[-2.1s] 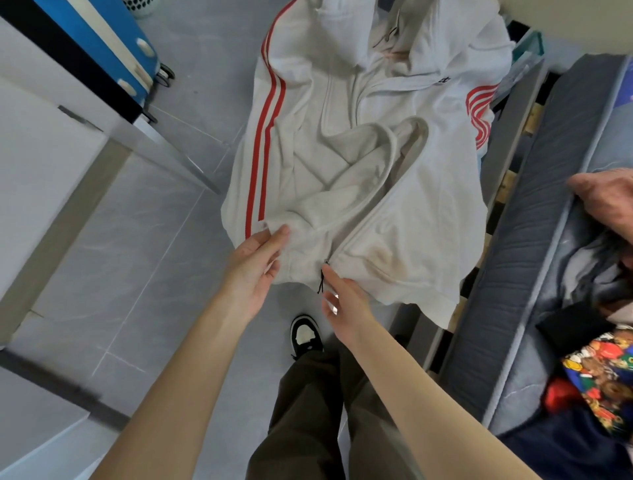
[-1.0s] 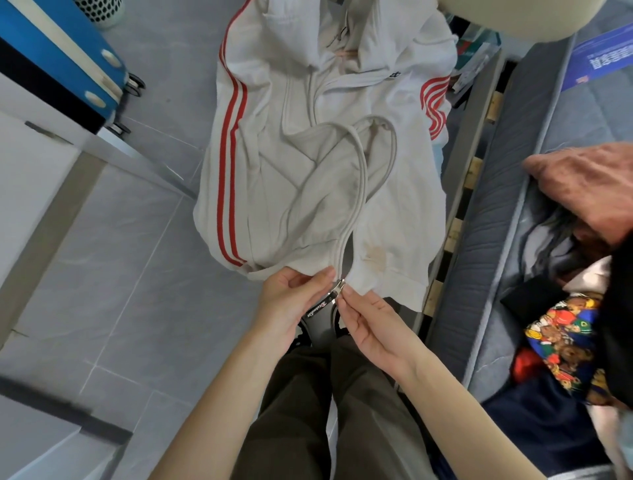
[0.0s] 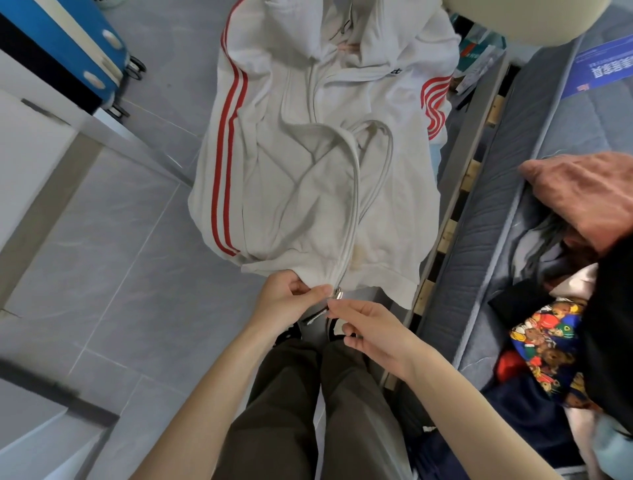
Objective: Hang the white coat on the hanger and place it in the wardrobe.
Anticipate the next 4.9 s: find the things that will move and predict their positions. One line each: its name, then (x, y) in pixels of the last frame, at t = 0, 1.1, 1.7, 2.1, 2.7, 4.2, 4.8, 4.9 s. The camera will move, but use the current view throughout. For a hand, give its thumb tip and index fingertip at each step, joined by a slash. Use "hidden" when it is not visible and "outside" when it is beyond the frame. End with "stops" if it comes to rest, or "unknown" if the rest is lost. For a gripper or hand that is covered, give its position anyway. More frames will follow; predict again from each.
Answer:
white zip hoodie with red stripes: (324, 146) (317, 148) (318, 149) (323, 160) (316, 155) (320, 120) (328, 125) (328, 126)
pink plastic hanger: (347, 48) (347, 48) (347, 48) (347, 48) (347, 48) (347, 48) (347, 48) outside
left hand: (330, 286)/(323, 283) (326, 288)/(328, 300) (332, 282)/(330, 282) (335, 316)/(333, 324) (344, 260)/(333, 283) (341, 92)/(326, 119) (323, 128)/(313, 149) (316, 114)/(312, 134)
right hand: (328, 302)/(319, 305) (332, 273)/(331, 282) (337, 267)/(345, 273) (351, 223)/(358, 232) (345, 214)/(347, 220) (341, 23)/(349, 23) outside outside

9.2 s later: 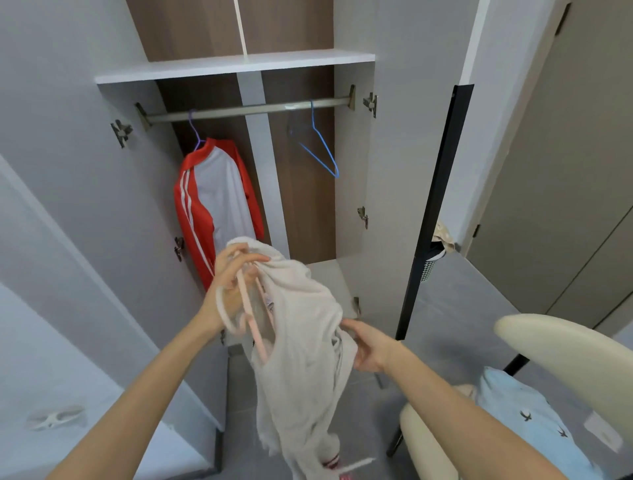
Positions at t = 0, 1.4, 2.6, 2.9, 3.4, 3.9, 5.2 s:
white zip hoodie with red stripes: (297, 361) (290, 387) (323, 402) (302, 397) (314, 361) (331, 298) (248, 335)
pink plastic hanger: (252, 322) (284, 304) (309, 251) (317, 248) (313, 223) (334, 176) (312, 257)
left hand: (258, 263)/(274, 261) (262, 265)/(264, 273) (324, 334)/(318, 338) (296, 302)/(313, 309) (263, 250)/(254, 228) (248, 231)/(250, 220) (256, 179)/(255, 195)
right hand: (327, 323)/(320, 334) (303, 331)/(294, 329) (316, 243)/(311, 252) (319, 238)/(317, 252) (306, 203)/(334, 228) (336, 158)/(349, 181) (285, 284)/(280, 262)

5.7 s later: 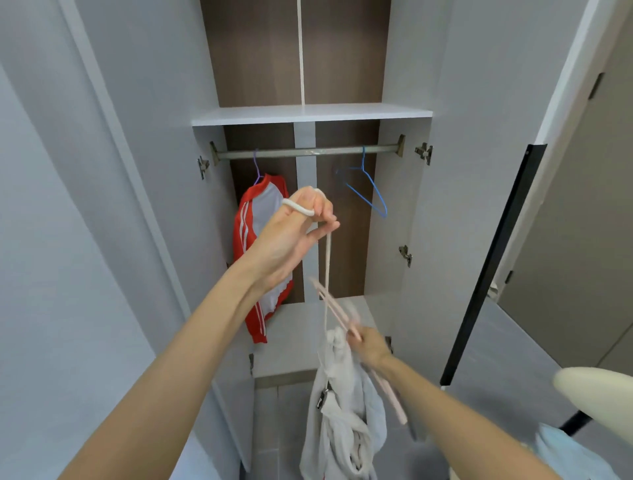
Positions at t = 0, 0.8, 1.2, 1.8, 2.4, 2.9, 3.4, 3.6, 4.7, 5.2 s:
white zip hoodie with red stripes: (341, 416) (370, 405) (380, 405) (371, 401) (326, 415) (348, 385) (376, 391) (403, 392) (388, 361) (363, 374)
pink plastic hanger: (356, 341) (391, 229) (403, 272) (427, 189) (446, 304) (451, 338) (458, 331) (437, 353) (440, 285) (455, 268)
left hand: (319, 196)/(321, 217) (375, 305)/(357, 280) (362, 255)/(367, 251) (354, 293)/(345, 312) (302, 289)/(295, 297) (339, 255)/(337, 267) (363, 254)/(358, 264) (404, 254)/(406, 265) (396, 253)/(381, 261) (390, 241)/(410, 241)
right hand: (348, 335)/(349, 345) (370, 240)/(364, 244) (382, 296)/(383, 291) (395, 223)/(412, 214) (436, 276)/(426, 292) (443, 319)/(444, 324) (450, 319)/(452, 321) (428, 338)/(433, 346) (451, 271)/(462, 279) (394, 373)/(385, 352)

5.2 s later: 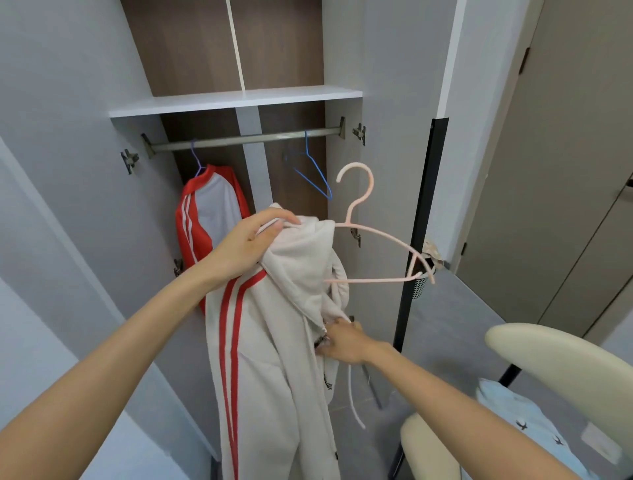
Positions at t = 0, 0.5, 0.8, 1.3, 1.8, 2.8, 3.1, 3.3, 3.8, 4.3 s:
white zip hoodie with red stripes: (277, 351) (278, 354) (285, 347) (277, 366) (285, 371) (303, 355) (303, 358) (307, 367) (311, 356) (297, 362)
pink plastic hanger: (346, 240) (287, 255) (283, 258) (279, 265) (306, 264) (328, 232) (306, 261) (313, 263) (309, 245) (316, 252)
left hand: (283, 221)/(302, 218) (239, 258)/(238, 246) (233, 269)/(235, 255) (229, 273)/(233, 262) (265, 271)/(267, 260) (232, 228)/(239, 223) (225, 180)/(230, 178) (255, 256)/(247, 266) (268, 243)/(274, 254) (275, 242)/(282, 245)
right hand: (319, 348)/(314, 329) (372, 321)/(366, 311) (401, 300)/(384, 289) (385, 307)/(386, 300) (367, 274)/(356, 265) (353, 242)/(356, 245) (319, 271)/(323, 266) (333, 264)/(344, 272) (377, 242)/(358, 243) (338, 261)/(341, 265)

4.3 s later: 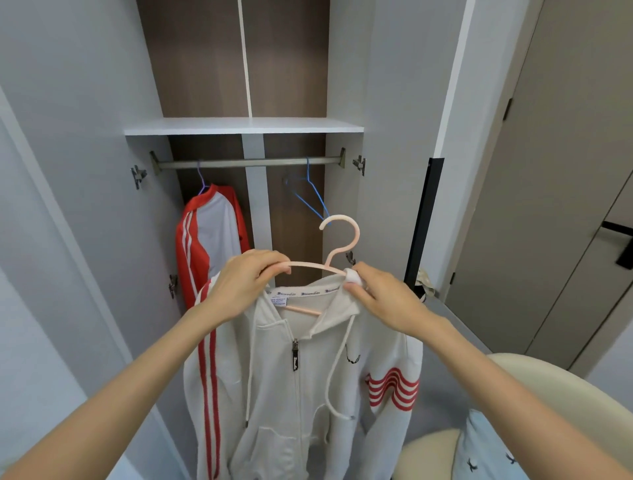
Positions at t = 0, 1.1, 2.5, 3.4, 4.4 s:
white zip hoodie with red stripes: (302, 381) (348, 378) (338, 378) (351, 340) (313, 307)
pink plastic hanger: (323, 274) (331, 276) (343, 270) (338, 239) (303, 225)
left hand: (286, 263)/(292, 266) (247, 285)/(249, 297) (306, 263)/(304, 276) (337, 282)/(342, 284) (280, 239)/(277, 242)
right hand: (344, 284)/(348, 288) (362, 273)/(371, 281) (371, 279)/(377, 268) (340, 239)/(345, 255) (305, 214)/(309, 228)

